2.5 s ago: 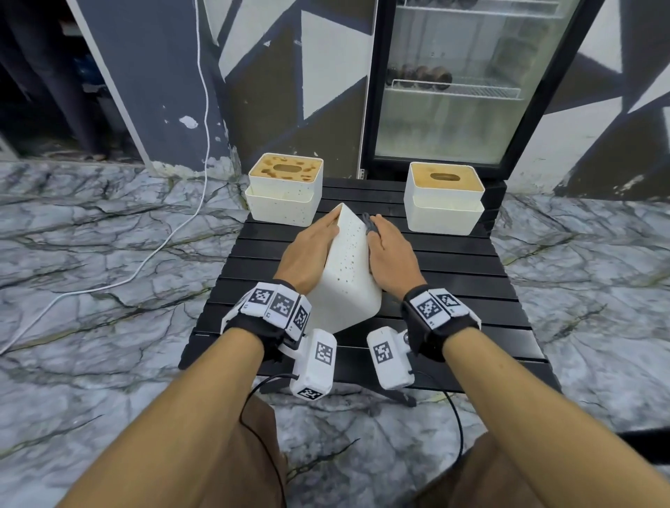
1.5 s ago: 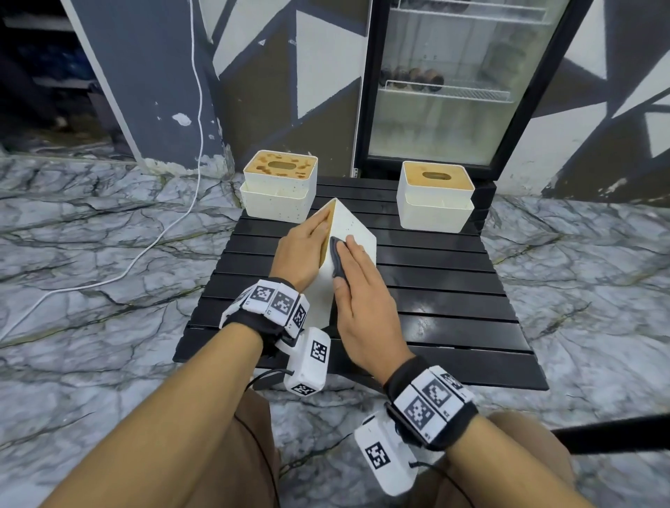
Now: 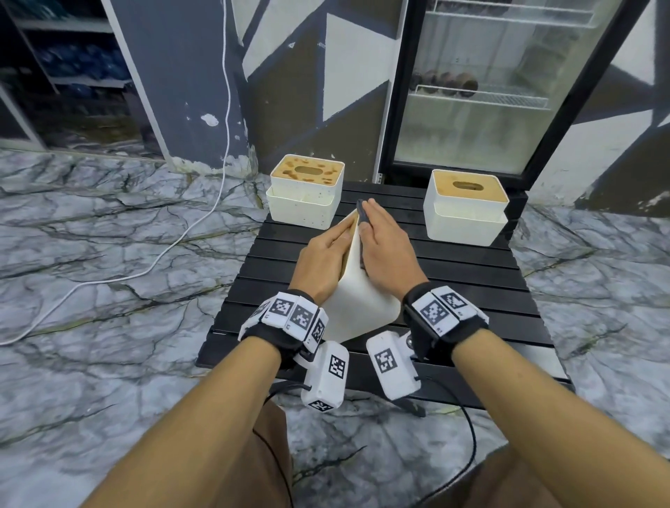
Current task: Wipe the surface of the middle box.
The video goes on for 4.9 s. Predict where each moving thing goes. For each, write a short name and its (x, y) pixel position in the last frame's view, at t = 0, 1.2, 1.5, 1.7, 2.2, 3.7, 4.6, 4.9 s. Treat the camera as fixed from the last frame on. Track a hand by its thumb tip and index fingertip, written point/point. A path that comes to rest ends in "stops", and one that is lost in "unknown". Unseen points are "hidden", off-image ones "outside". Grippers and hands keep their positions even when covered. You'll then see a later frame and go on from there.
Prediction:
white tissue box with wooden lid: (356, 285) (361, 282) (362, 281) (365, 279) (380, 282) (369, 301) (363, 285) (363, 284)
dark grey cloth: (362, 213) (367, 216) (373, 222) (386, 233) (420, 282) hidden hidden hidden
left hand: (353, 226)/(358, 214) (357, 226)/(366, 211) (356, 225)/(364, 211) (356, 226)/(362, 212) (374, 230)/(383, 215) (384, 327)/(368, 292) (411, 314)/(394, 285) (409, 314)/(387, 291)
right hand: (366, 222)/(364, 202) (370, 224)/(369, 202) (377, 227)/(373, 209) (390, 236)/(382, 225) (428, 281)/(421, 276) (404, 299)/(412, 268) (406, 280)/(407, 254) (403, 289)/(409, 264)

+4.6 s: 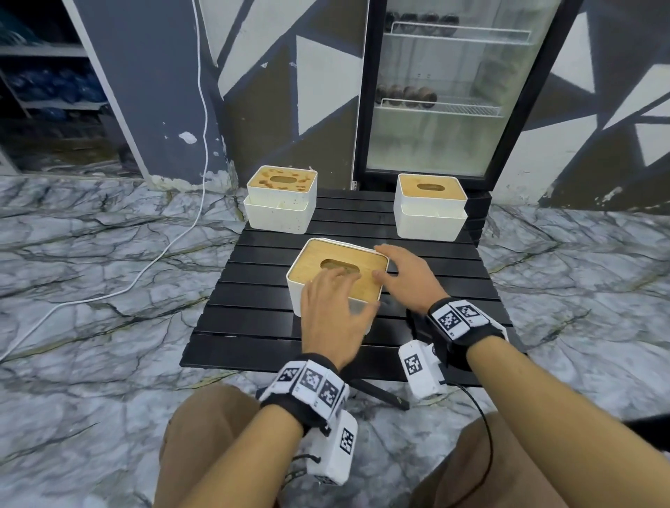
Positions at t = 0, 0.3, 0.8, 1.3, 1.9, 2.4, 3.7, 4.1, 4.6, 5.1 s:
white tissue box with wooden lid: (335, 279) (335, 277) (341, 287) (337, 281) (338, 289) (339, 292) (348, 283) (338, 284) stops
dark grey cloth: hidden hidden hidden hidden hidden (416, 323) (390, 275) (366, 263) (362, 231) (362, 269)
left hand: (377, 299)/(362, 276) (376, 301)/(358, 283) (327, 301)/(335, 281) (369, 301)/(353, 290) (337, 305)/(335, 285) (356, 276)/(361, 263) (323, 242)/(331, 229) (315, 244)/(322, 230) (313, 245)/(321, 228) (317, 241)/(325, 233)
right hand: (374, 272)/(374, 248) (372, 280)/(378, 258) (363, 290)/(361, 286) (359, 278)/(352, 255) (374, 278)/(364, 265) (406, 327)/(406, 299) (392, 266)/(383, 254) (367, 271)/(364, 247) (366, 239)/(362, 222) (364, 283)/(362, 254)

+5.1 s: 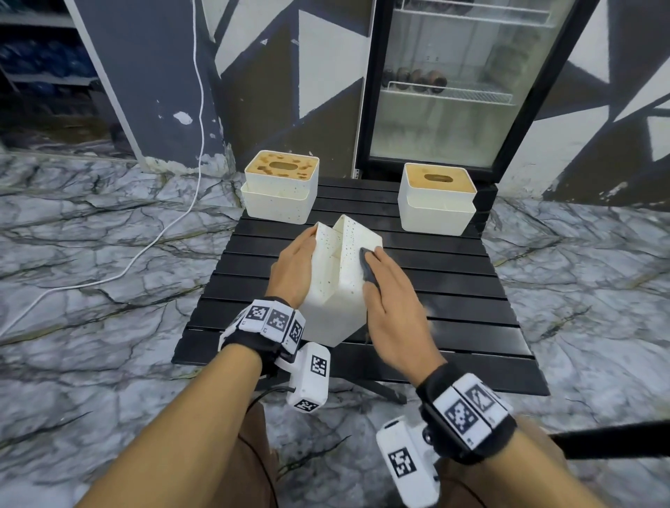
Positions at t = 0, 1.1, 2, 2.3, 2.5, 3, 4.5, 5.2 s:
white tissue box with wooden lid: (337, 281) (351, 282) (340, 282) (340, 282) (343, 284) (347, 284) stops
dark grey cloth: (366, 266) (383, 285) (366, 265) (358, 268) (360, 237) (366, 241) (365, 235) (371, 281)
left hand: (319, 235)/(327, 225) (333, 227)/(336, 220) (325, 229)/(330, 219) (328, 230)/(334, 219) (328, 228)/(335, 218) (329, 229)/(335, 220) (326, 230)/(331, 220) (324, 231)/(332, 223)
right hand: (369, 281)/(367, 250) (389, 289)/(382, 256) (372, 275)/(366, 245) (362, 272)/(356, 241) (363, 244)/(360, 219) (371, 249)/(363, 224) (367, 222)/(355, 214) (354, 283)/(370, 250)

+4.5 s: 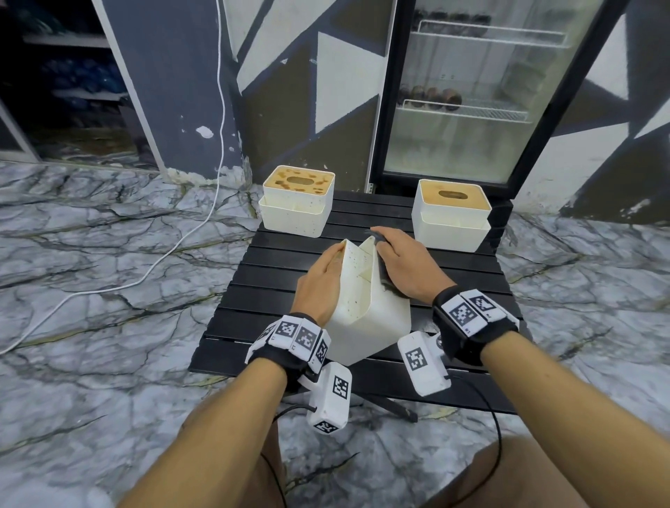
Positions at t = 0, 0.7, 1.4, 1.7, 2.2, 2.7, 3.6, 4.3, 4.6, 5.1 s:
white tissue box with wooden lid: (364, 300) (362, 295) (351, 304) (362, 302) (379, 298) (381, 298) (374, 297) stops
dark grey cloth: (380, 251) (386, 298) (392, 271) (396, 258) (408, 260) (442, 278) (402, 270) (406, 275) (398, 271) (398, 272)
left hand: (342, 246)/(347, 236) (340, 247)/(348, 239) (310, 261)/(312, 248) (358, 258)/(350, 204) (363, 314)/(372, 240) (372, 314)/(365, 250) (370, 272)/(367, 253) stops
right hand: (383, 239)/(370, 230) (369, 299)/(385, 267) (393, 281)/(380, 253) (409, 272)/(376, 248) (425, 270)/(384, 255) (441, 287)/(430, 258) (404, 283)/(397, 274) (421, 296)/(406, 274) (413, 280)/(395, 264) (413, 280)/(397, 267)

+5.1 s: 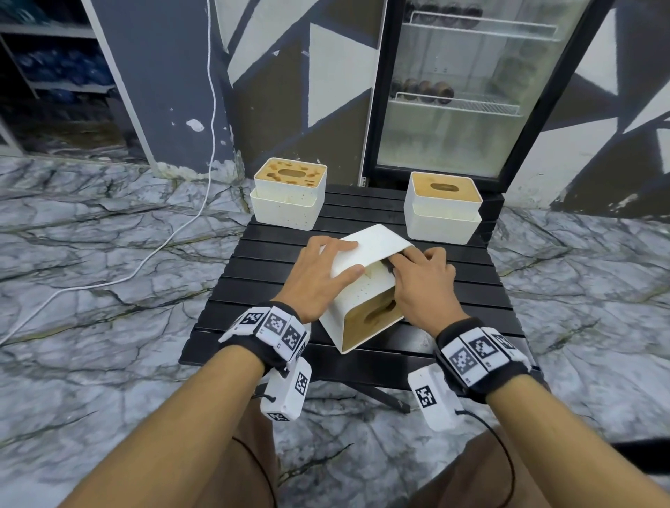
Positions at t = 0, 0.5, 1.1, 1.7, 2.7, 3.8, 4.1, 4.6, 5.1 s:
dark grey cloth: (389, 263) (378, 275) (386, 273) (351, 293) (349, 295) (357, 291) (353, 304) (397, 287) (416, 278)
right hand: (404, 271)/(389, 258) (389, 283)/(370, 272) (392, 286)/(377, 269) (363, 314)/(347, 292) (360, 319)/(339, 299) (368, 313)/(348, 290) (367, 337)/(343, 306) (409, 299)/(386, 283) (427, 279)/(408, 262)

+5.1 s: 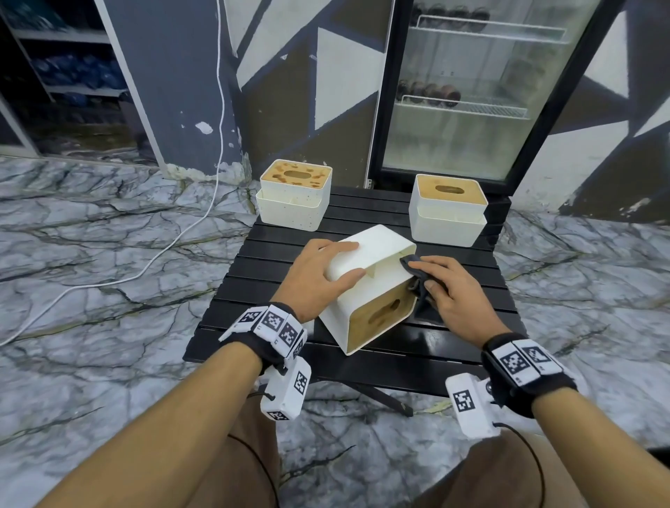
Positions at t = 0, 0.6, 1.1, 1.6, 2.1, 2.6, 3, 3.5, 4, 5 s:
white tissue box with wooden lid: (372, 290) (382, 292) (379, 279) (379, 292) (374, 295) (379, 292) (383, 295) (381, 299) (381, 300) (386, 301)
dark grey cloth: (419, 279) (427, 280) (416, 267) (416, 269) (354, 265) (400, 266) (413, 256) (345, 286) (355, 305) hidden
left hand: (359, 268)/(356, 245) (357, 226)/(344, 244) (345, 238)/(353, 252) (338, 236)/(344, 243) (360, 315)/(340, 247) (356, 315)/(343, 247) (355, 288)/(346, 250) (339, 266)/(346, 250) (343, 268)/(350, 252) (342, 278)/(341, 263)
right hand: (430, 280)/(410, 263) (428, 256)/(412, 242) (417, 244)/(404, 236) (417, 248)/(401, 241) (365, 267)/(340, 253) (414, 268)/(401, 265) (420, 241)/(403, 237) (358, 292)/(340, 285) (376, 310)/(348, 305) (440, 283)/(435, 277)

